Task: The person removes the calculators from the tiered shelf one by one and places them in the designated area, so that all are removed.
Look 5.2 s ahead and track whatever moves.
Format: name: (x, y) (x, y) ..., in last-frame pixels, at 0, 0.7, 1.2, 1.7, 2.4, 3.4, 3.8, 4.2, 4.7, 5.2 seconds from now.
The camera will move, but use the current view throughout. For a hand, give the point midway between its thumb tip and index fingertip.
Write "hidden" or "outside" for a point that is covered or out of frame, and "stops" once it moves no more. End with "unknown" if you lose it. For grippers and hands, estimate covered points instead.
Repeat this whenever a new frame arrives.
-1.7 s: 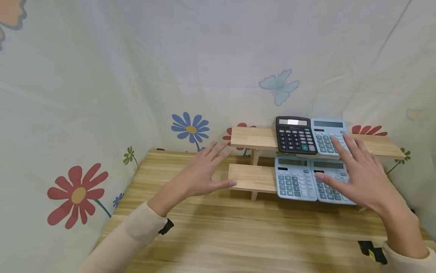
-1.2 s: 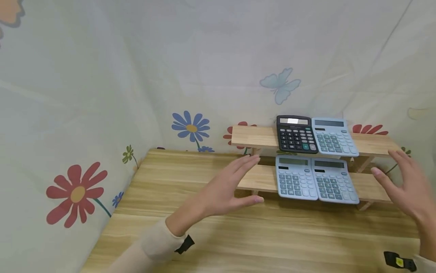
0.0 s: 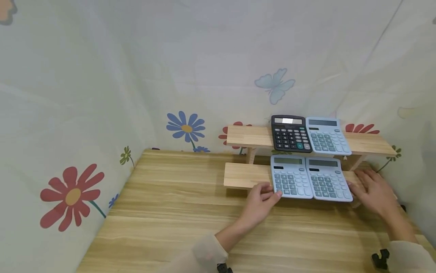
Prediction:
light blue calculator: (291, 177) (291, 177) (291, 177) (291, 177) (291, 185) (289, 186) (290, 187) (285, 192) (237, 172) (199, 156)
left hand: (270, 186) (274, 189) (274, 187) (274, 187) (276, 186) (276, 188) (277, 188) (272, 191) (226, 172) (189, 159)

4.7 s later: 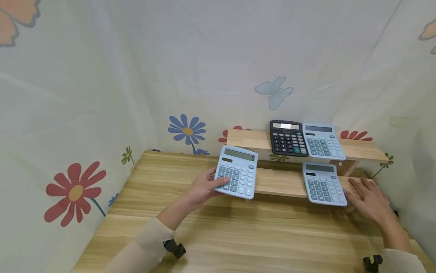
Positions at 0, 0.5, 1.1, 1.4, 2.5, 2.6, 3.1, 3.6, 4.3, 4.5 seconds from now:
light blue calculator: (236, 172) (200, 157) (171, 159) (168, 166) stops
left hand: (226, 173) (190, 160) (164, 163) (161, 169) (152, 169) (153, 169) (153, 169) (173, 151) (248, 152) (257, 155)

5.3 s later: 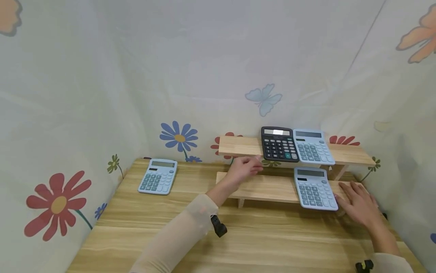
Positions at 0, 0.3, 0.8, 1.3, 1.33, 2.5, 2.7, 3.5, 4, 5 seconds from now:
black calculator: (279, 144) (279, 144) (280, 144) (279, 144) (279, 144) (274, 151) (275, 150) (276, 160) (253, 146) (199, 137)
left hand: (255, 158) (258, 157) (260, 157) (264, 158) (264, 158) (261, 156) (261, 156) (262, 162) (237, 151) (188, 141)

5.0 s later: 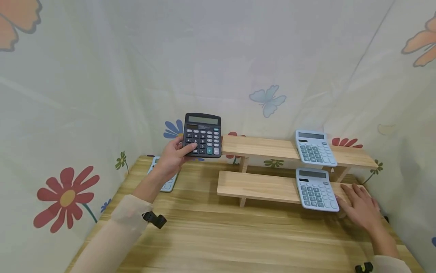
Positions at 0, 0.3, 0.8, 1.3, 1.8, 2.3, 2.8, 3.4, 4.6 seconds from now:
black calculator: (202, 136) (193, 141) (191, 164) (194, 175) (193, 177) stops
left hand: (191, 140) (183, 146) (182, 166) (184, 176) (181, 177) (179, 178) (178, 180) (182, 179) (219, 175)

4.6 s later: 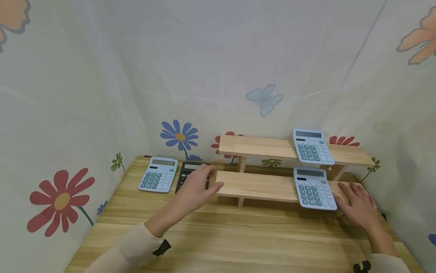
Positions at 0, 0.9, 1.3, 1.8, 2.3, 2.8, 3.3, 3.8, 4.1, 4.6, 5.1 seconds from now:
light blue calculator: (315, 188) (315, 188) (315, 188) (315, 188) (315, 188) (311, 190) (299, 194) stops
left hand: (216, 175) (275, 184) (293, 204) (298, 203) (300, 201) (295, 203) (282, 208) (282, 213) (285, 209) (289, 200) (288, 200)

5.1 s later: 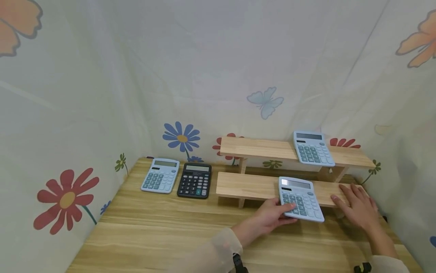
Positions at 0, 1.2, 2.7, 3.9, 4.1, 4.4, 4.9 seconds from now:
light blue calculator: (300, 199) (246, 186) (163, 184) (150, 200) stops
left hand: (288, 200) (235, 187) (156, 186) (138, 200) stops

